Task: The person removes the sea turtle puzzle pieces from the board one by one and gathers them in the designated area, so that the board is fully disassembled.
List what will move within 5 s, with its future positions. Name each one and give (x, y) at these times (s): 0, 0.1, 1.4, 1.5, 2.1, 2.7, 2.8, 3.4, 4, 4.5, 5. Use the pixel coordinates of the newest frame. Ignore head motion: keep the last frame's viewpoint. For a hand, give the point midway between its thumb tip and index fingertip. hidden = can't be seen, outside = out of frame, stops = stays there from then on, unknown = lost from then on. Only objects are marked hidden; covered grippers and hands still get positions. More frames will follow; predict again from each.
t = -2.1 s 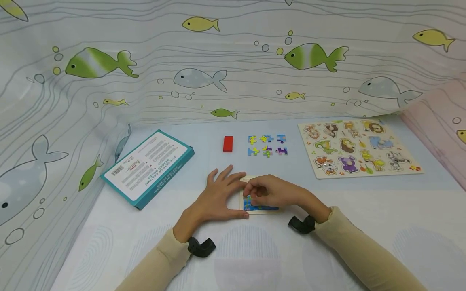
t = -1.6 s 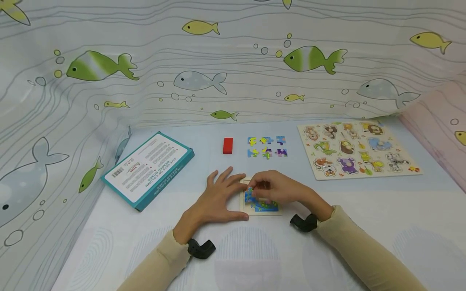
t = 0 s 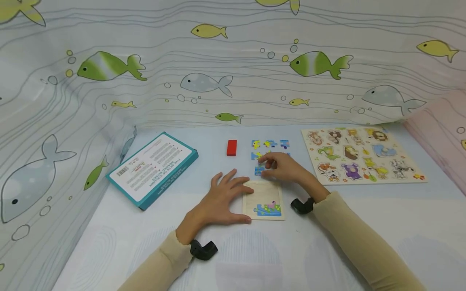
right hand: (256, 170) (258, 172) (255, 170) (256, 170) (262, 183) (261, 198) (261, 200) (258, 206) (259, 206) (259, 208) (257, 211)

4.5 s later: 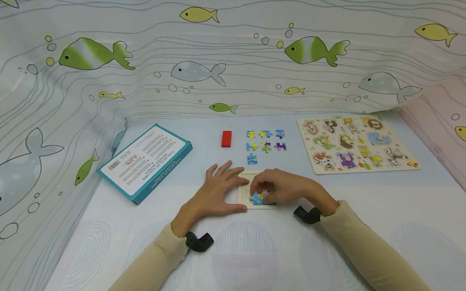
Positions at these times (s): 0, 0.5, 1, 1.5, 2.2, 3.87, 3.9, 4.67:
blue and green edge puzzle piece: (258, 199) (258, 200) (255, 195) (259, 176) (268, 165) (273, 161) stops
right hand: (254, 199) (252, 202) (252, 197) (256, 178) (266, 166) (272, 163) stops

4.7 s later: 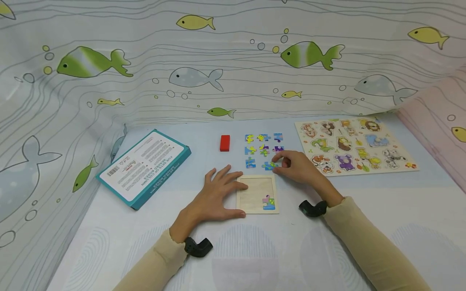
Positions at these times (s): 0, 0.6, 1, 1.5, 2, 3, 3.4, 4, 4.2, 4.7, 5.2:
pink, green and blue corner puzzle piece: (269, 204) (269, 204) (269, 204) (269, 204) (269, 204) (269, 202) (269, 202) (267, 203) (267, 203) (267, 199) (267, 186)
right hand: (270, 167) (266, 165) (266, 164) (265, 175) (259, 198) (263, 209) (263, 208) (262, 210) (262, 209) (259, 205) (262, 190)

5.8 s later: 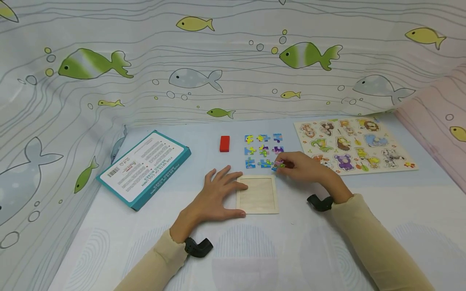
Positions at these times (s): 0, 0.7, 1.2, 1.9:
right hand: (274, 171) (282, 168) (280, 165) (279, 163)

